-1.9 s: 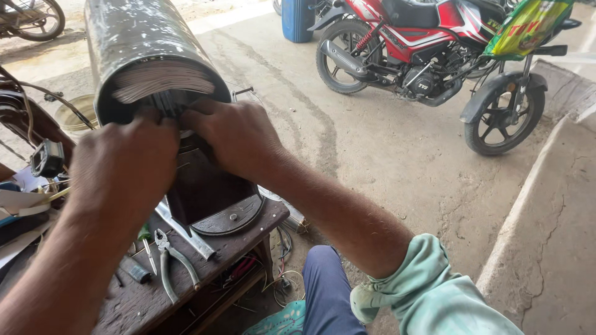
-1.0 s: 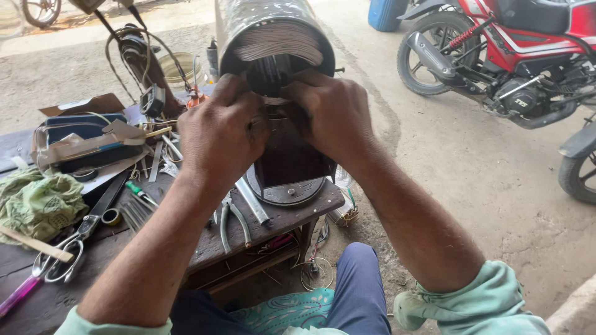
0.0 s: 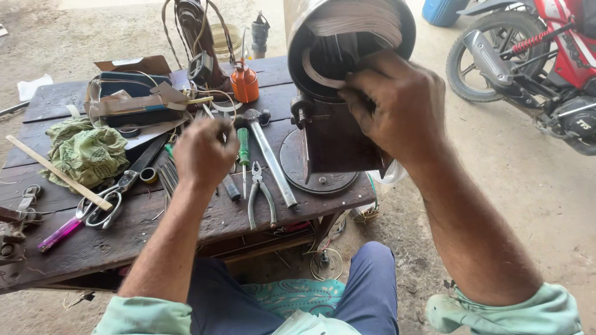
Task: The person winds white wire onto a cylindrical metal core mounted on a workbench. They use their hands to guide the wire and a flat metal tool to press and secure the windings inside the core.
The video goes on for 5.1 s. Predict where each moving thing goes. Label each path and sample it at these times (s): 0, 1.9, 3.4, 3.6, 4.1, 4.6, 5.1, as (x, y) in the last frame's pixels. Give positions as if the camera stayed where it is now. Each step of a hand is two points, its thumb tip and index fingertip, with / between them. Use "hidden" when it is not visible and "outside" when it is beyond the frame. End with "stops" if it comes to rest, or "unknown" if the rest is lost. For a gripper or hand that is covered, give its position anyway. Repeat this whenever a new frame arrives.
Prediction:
cylindrical metal motor core: (349, 37) (365, 30) (359, 24) (363, 26) (374, 47) (354, 21) (347, 8)
white wire winding with loose ends: (326, 81) (400, 88) (351, 103) (347, 103) (356, 104) (360, 104) (378, 90)
left hand: (234, 125)/(231, 122) (319, 118)/(295, 81) (339, 113)/(349, 68) (346, 109)/(347, 58) (329, 117)/(331, 74) (321, 107)/(329, 89) (359, 84)/(340, 101)
right hand: (341, 95)/(351, 84) (573, 322)/(578, 330) (365, 114)/(366, 86) (368, 119)/(367, 92) (378, 113)/(373, 94) (357, 155)/(385, 148) (363, 122)/(372, 117)

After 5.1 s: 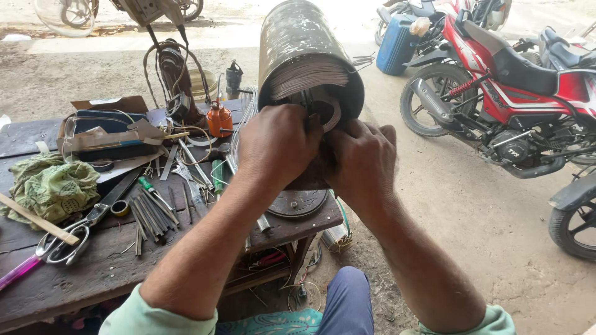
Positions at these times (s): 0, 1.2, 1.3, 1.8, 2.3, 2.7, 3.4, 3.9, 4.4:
cylindrical metal motor core: (307, 61) (315, 73) stops
white wire winding with loose ends: (331, 121) (308, 130) (309, 130) (312, 131) (307, 130) (299, 128) hidden hidden hidden
left hand: (316, 117)/(302, 131) (260, 150)/(261, 136) (251, 140)/(253, 139) (294, 169)/(291, 148) (294, 161)/(296, 149) (289, 156)/(299, 151) (294, 139)/(309, 133) (299, 132)/(313, 127) (294, 145)/(314, 134)
right hand: (322, 147)/(328, 143) (316, 176)/(305, 162) (304, 170)/(299, 158) (307, 173)/(303, 159) (301, 173)/(297, 170) (308, 133)/(312, 121) (331, 142)/(333, 136) (318, 145)/(320, 142) (325, 139)/(322, 140)

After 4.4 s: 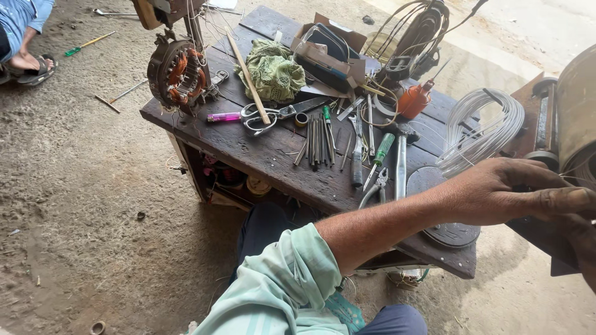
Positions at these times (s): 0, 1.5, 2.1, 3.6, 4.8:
cylindrical metal motor core: (579, 121) (579, 121) (579, 121) outside outside
dark red swivel stand: (545, 233) (545, 233) (545, 233) outside (594, 268)
grey-handled pliers: (375, 190) hidden (394, 280) outside outside
left hand: (574, 199)/(579, 197) (546, 184)/(546, 154) (565, 221)/(585, 163) outside outside
right hand: (549, 202)/(534, 198) (363, 212)/(377, 206) (441, 321)/(427, 319) outside outside

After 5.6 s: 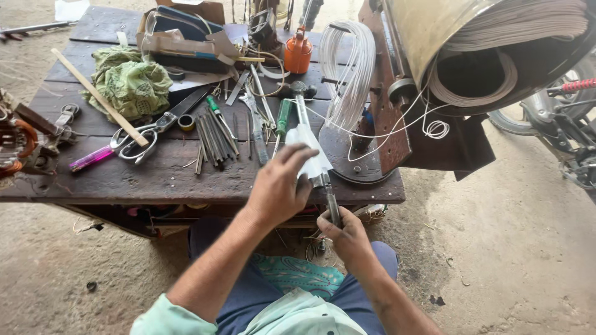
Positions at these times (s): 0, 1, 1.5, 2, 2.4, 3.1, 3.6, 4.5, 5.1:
cylindrical metal motor core: (489, 47) (489, 47) (489, 47) outside outside outside outside outside outside
dark red swivel stand: (433, 144) (433, 144) (433, 144) (433, 144) (433, 144) (433, 144) (447, 144) (459, 149) (465, 145)
grey-handled pliers: (332, 203) (405, 252) (540, 73) (518, 84) (516, 83) (504, 89) (513, 108) (482, 117) (494, 106)
white insulation sheet: (307, 152) (294, 126) (293, 128) (291, 131) (291, 131) (291, 131) hidden hidden hidden
left hand: (306, 170)/(317, 148) (303, 148)/(303, 125) (378, 92)/(382, 46) (440, 112)/(430, 95) (443, 117)/(425, 106) (444, 116)/(441, 68) (443, 106)/outside (444, 104)/outside (438, 83)/(519, 3)
right hand: (319, 220)/(322, 219) (395, 285)/(397, 259) (566, 93)/(586, 86) (515, 123)/(553, 92) (503, 116)/(546, 90) (508, 121)/(545, 100) (516, 98)/(538, 88) (510, 104)/(529, 92) (517, 103)/(536, 85)

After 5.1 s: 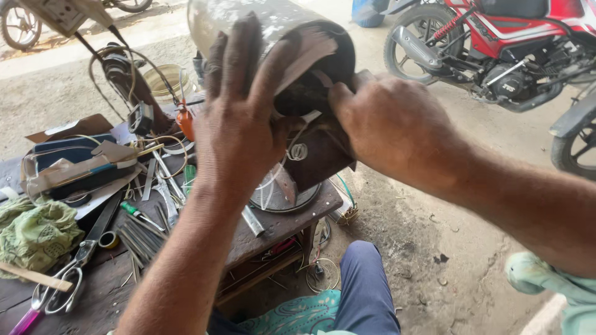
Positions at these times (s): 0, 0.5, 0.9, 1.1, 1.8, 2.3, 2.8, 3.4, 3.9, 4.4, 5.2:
cylindrical metal motor core: (272, 45) (270, 46) (272, 45) (269, 46) (266, 41) (268, 42) (265, 42) (266, 39) (266, 41) (266, 41) (312, 66)
white wire winding with loose ends: (310, 115) (310, 115) (310, 115) (310, 115) (310, 115) (310, 115) (310, 115) (324, 96) (326, 95) (327, 93) hidden
grey-handled pliers: (328, 115) (329, 105) (335, 121) (348, 137) (361, 123) (374, 159) (355, 146) (352, 229) (352, 144) (350, 147) (373, 250)
white insulation sheet: hidden hidden (289, 109) (293, 110) (299, 112) (295, 105) (299, 119) (310, 123) (318, 127) (318, 125) (299, 233)
left hand: (287, 112)/(289, 42) (298, 128)/(286, 44) (312, 121)/(294, 38) (317, 126)/(294, 31) (286, 154)/(278, 151) (305, 171)/(311, 106) (285, 138)/(299, 106) (328, 116)/(314, 84) (324, 112)/(309, 81) (323, 108)/(311, 71) (304, 141)/(278, 105)
right hand: (341, 106)/(348, 86) (355, 119)/(362, 99) (378, 134)/(388, 124) (392, 158)/(402, 145) (388, 157)/(404, 128) (400, 176)/(402, 149) (375, 155)/(377, 140) (385, 213)/(395, 207) (377, 168)/(381, 143) (376, 171)/(379, 148) (388, 260)/(392, 247)

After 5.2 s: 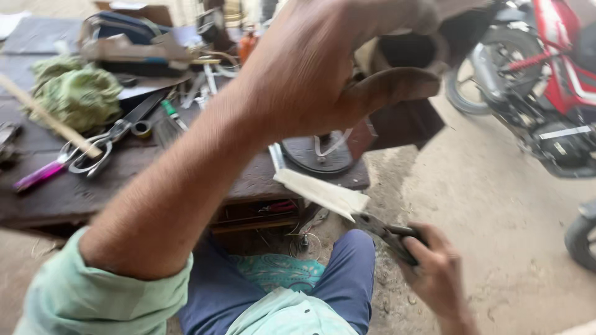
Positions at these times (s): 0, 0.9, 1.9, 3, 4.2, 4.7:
cylindrical metal motor core: (410, 33) outside outside outside outside outside
dark red swivel stand: (396, 126) (396, 126) (396, 126) (396, 126) (333, 83) (335, 93)
white wire winding with loose ends: hidden (420, 70) (420, 70) (420, 70) (434, 55) (440, 69)
grey-handled pliers: (386, 234) (277, 146) (290, 148) (250, 146) stops
white insulation sheet: (321, 194) (244, 119) (241, 126) (244, 121) stops
thin flat dark strip tool: hidden hidden hidden hidden (480, 68) (454, 55)
left hand: (412, 87)/(403, 39) (237, 142)/(237, 135) (232, 149)/(234, 148) (164, 144)/(153, 150) (431, 121)/(446, 66) (429, 127)/(442, 82)
right hand: (395, 250)/(404, 240) (296, 150)/(300, 153) (291, 161)/(297, 146) (249, 214)/(258, 187) (491, 86)/(506, 80) (464, 82)/(470, 70)

